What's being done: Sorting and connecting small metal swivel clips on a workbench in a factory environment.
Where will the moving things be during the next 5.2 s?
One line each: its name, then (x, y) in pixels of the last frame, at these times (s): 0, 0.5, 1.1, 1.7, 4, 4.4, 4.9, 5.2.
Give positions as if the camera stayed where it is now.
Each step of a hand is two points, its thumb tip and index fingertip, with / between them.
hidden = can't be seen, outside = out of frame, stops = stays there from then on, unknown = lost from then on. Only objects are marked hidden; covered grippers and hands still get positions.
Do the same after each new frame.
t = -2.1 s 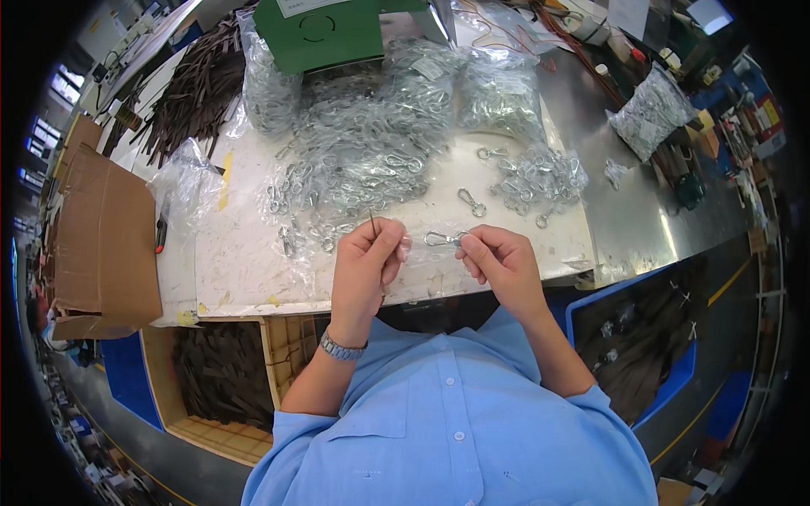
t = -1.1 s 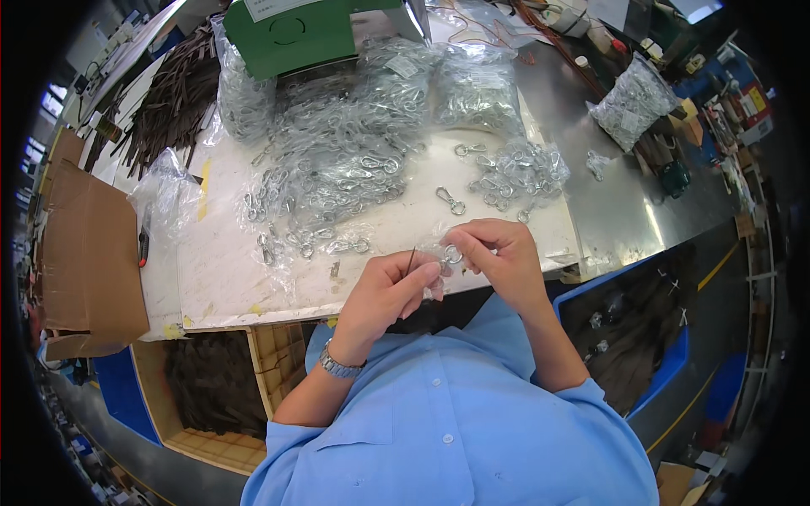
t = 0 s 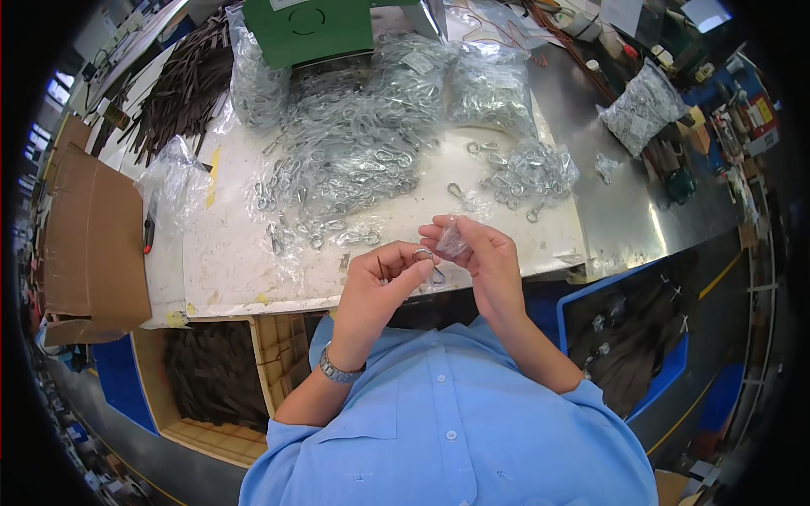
thin metal pick tool: (381, 267) (363, 267) (358, 275) (363, 279) (383, 243) (380, 241) (382, 235) (383, 232)
metal swivel clip: (429, 264) (422, 256) (405, 247) (414, 257) hidden hidden hidden hidden
small clear plastic sleeve: (452, 239) (455, 236) (438, 250) (436, 247) hidden hidden hidden hidden
metal swivel clip: (359, 238) (359, 238) (359, 238) (359, 238) (396, 240) (429, 252) (432, 258) (438, 255)
small clear plastic sleeve: hidden hidden hidden hidden (399, 236) (414, 244) (424, 250) (434, 246)
left hand: (425, 264)/(432, 257) (407, 255)/(419, 250) (393, 250)/(402, 242) (401, 260)/(407, 258) (388, 250)/(399, 215) (407, 243)/(405, 222) (398, 227)/(405, 232) (419, 240)/(414, 236)
right hand: (468, 219)/(437, 222) (471, 219)/(437, 218) (455, 230)/(427, 226) (456, 229)/(422, 227) (440, 241)/(415, 250) (443, 241)/(423, 250) (451, 245)/(442, 246) (456, 250)/(450, 233)

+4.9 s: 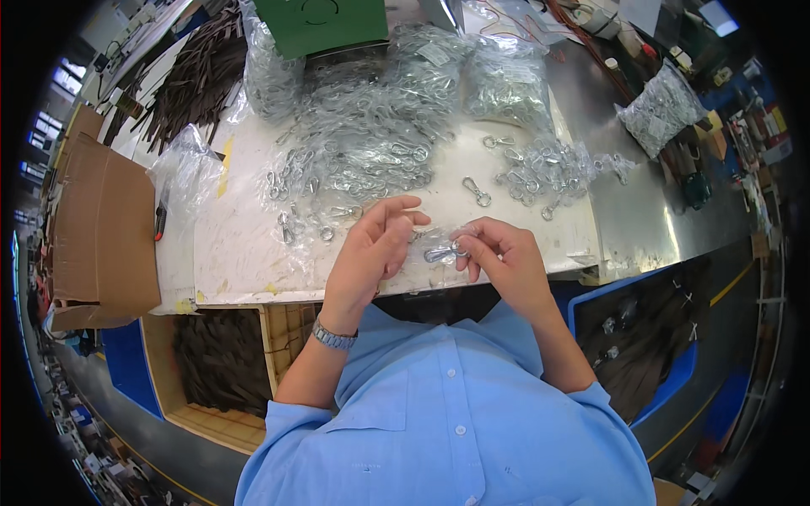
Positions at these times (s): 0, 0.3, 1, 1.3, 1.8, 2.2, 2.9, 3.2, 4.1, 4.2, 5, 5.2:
thin metal pick tool: (395, 228) (396, 224) (426, 256) (416, 252) (382, 259) (380, 253) (394, 258) (401, 251) hidden hidden hidden hidden
metal swivel clip: (444, 253) (451, 250) (468, 255) (457, 246) (436, 261) (432, 239) (447, 239) (457, 232) (440, 254) (439, 255) (432, 296) (437, 292)
small clear plastic sleeve: (437, 244) (447, 241) (475, 236) (450, 233) (473, 227) (464, 232) (460, 235) (451, 231) (444, 261) (443, 264) (427, 291) (436, 295)
left hand: (412, 220)/(418, 225) (432, 234)/(428, 230) (460, 264)/(467, 263) (454, 258)/(462, 260) (431, 257)/(441, 255) (421, 240)/(431, 234) (433, 247)/(431, 253) (441, 246)/(440, 249) (432, 269)/(452, 240) (436, 270)/(454, 242) (418, 280)/(451, 263) (410, 300)/(456, 272)
right hand: (464, 241)/(455, 241) (469, 246)/(465, 229) (489, 222)/(483, 224) (470, 227)/(449, 232) (494, 206)/(468, 214) (482, 216)/(457, 221) (483, 220)/(452, 219) (462, 235)/(438, 227) (457, 270)/(452, 242) (454, 274)/(448, 245) (446, 297)/(441, 322) (453, 288)/(446, 312)

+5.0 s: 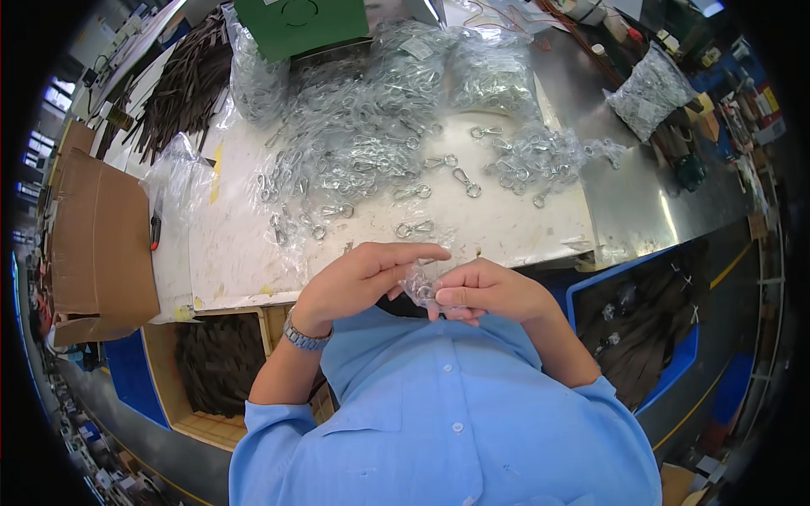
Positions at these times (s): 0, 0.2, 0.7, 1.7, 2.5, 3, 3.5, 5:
thin metal pick tool: hidden hidden (429, 258) (390, 227) (399, 218) hidden hidden (379, 268)
metal swivel clip: (415, 229) (415, 229) (415, 229) (438, 220) (432, 245) (460, 219) (453, 235) (419, 246)
small clear plastic sleeve: hidden hidden hidden (433, 218) (429, 248) (461, 227) (451, 227) (445, 230)
left hand: (409, 274)/(442, 255) (402, 293)/(446, 263) (408, 273)/(430, 248) (414, 219)/(413, 215) (420, 233)/(421, 239) (413, 224)/(418, 229) (445, 248)/(451, 259) (412, 247)/(421, 237)
right hand: (438, 289)/(435, 313) (445, 279)/(440, 304) (434, 274)/(427, 293) (438, 239)/(435, 226) (439, 253)/(430, 262) (465, 205)/(443, 216) (466, 206)/(430, 213) (469, 208)/(434, 213)

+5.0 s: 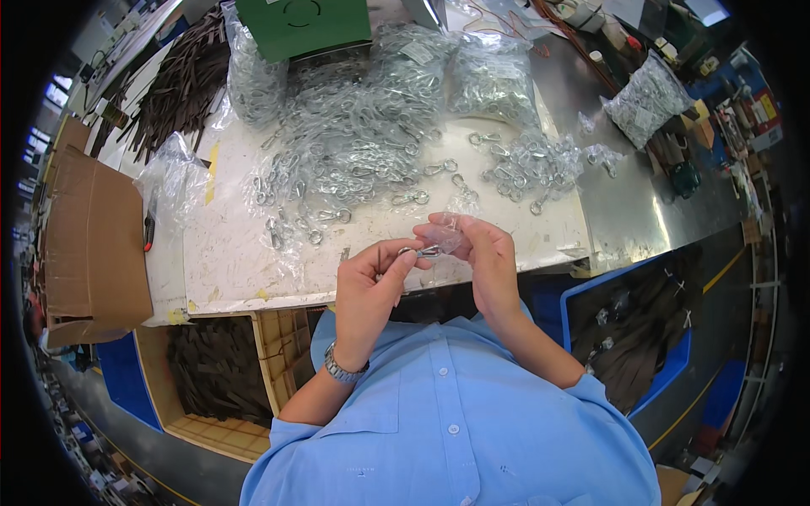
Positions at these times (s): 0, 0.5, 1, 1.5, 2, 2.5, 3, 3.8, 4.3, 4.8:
thin metal pick tool: (377, 275) (374, 256) (396, 244) (412, 254) (428, 263) (418, 283) (430, 260) (381, 241) (353, 230) (378, 233)
metal swivel clip: (419, 253) (417, 242) (445, 231) (423, 284) (424, 279) (421, 279) (427, 272) hidden hidden hidden
small clear plastic sleeve: (444, 237) (433, 238) (435, 233) (422, 288) (425, 284) (421, 281) (428, 275) hidden hidden hidden
metal swivel clip: (334, 216) (334, 216) (334, 216) (334, 216) (334, 216) (334, 216) (334, 216) (349, 226) (358, 231) (421, 237)
small clear plastic sleeve: hidden hidden hidden hidden hidden hidden hidden hidden (361, 229) (419, 234)
left hand: (411, 253)/(420, 243) (405, 243)/(407, 247) (428, 245)/(430, 241) (402, 288)/(442, 270) (407, 276)/(431, 256) (405, 290)/(432, 273) (409, 267)/(425, 255) (356, 240)/(353, 227) (354, 241)/(357, 217) (402, 239)/(396, 210)
right hand: (469, 215)/(434, 219) (453, 227)/(420, 224) (445, 236)/(420, 235) (433, 295)/(432, 314) (434, 281)/(425, 304) (440, 276)/(432, 299) (443, 264)/(437, 286) outside (408, 470)/(376, 438) (434, 233)/(417, 244)

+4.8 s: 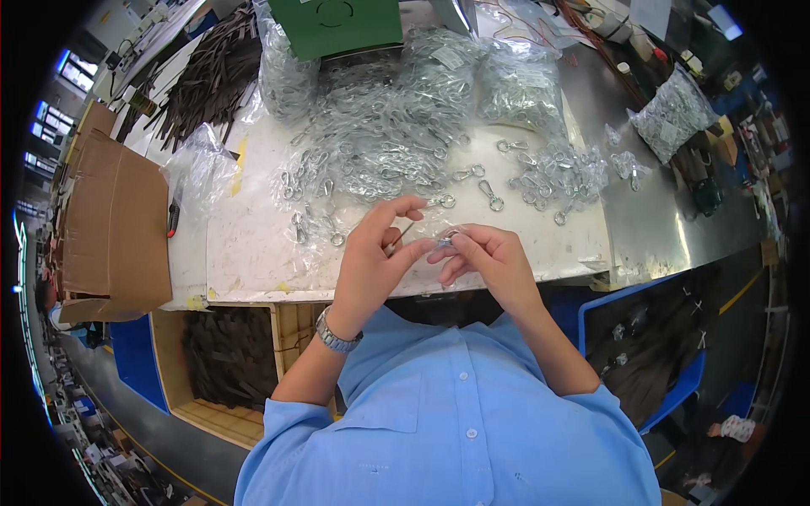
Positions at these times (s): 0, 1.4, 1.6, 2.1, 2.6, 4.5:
thin metal pick tool: (401, 234) (399, 243) (391, 248) (393, 251) (415, 232) (356, 221)
metal swivel clip: (444, 240) (434, 240) (433, 248) (441, 237) (467, 224) hidden
small clear plastic sleeve: (442, 237) (470, 227) (466, 232) (457, 236) (460, 232) hidden
left hand: (425, 241)/(421, 212) (430, 245)/(440, 235) (430, 248)/(442, 242) (428, 239)/(435, 231) (445, 242)/(451, 221) (337, 236)/(335, 234)
right hand: (457, 236)/(439, 247) (490, 209)/(465, 218) (487, 212)/(458, 222) (478, 220)/(453, 224) (468, 227)/(448, 221) (490, 256)/(487, 231)

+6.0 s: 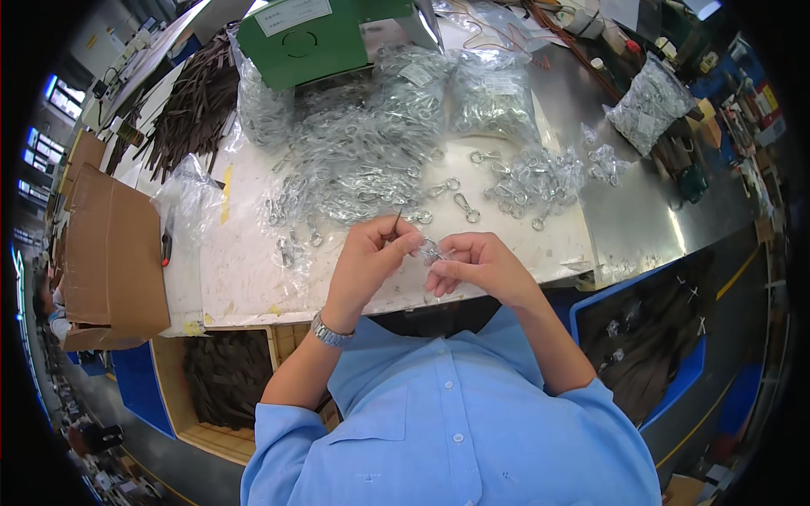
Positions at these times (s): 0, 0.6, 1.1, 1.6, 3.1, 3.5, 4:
thin metal pick tool: (397, 219) (404, 227) (408, 240) (412, 253) (393, 256) (391, 235) (426, 296)
metal swivel clip: (430, 250) (437, 254) (453, 243) (442, 243) (436, 247) (455, 249) (432, 290)
small clear plastic sleeve: (425, 248) (435, 256) (454, 248) (447, 252) (440, 253) (452, 258) (433, 293)
left hand: (417, 237)/(417, 243) (425, 242)/(423, 243) (411, 232)/(414, 236) (433, 256)/(441, 273) (425, 253)/(423, 251) (405, 253)/(415, 233) (416, 305)/(446, 272)
right hand: (437, 263)/(429, 263) (439, 264)/(427, 264) (456, 233)/(439, 233) (459, 229)/(431, 230) (451, 240)/(423, 234) (457, 246)/(436, 254) (443, 289)/(434, 306)

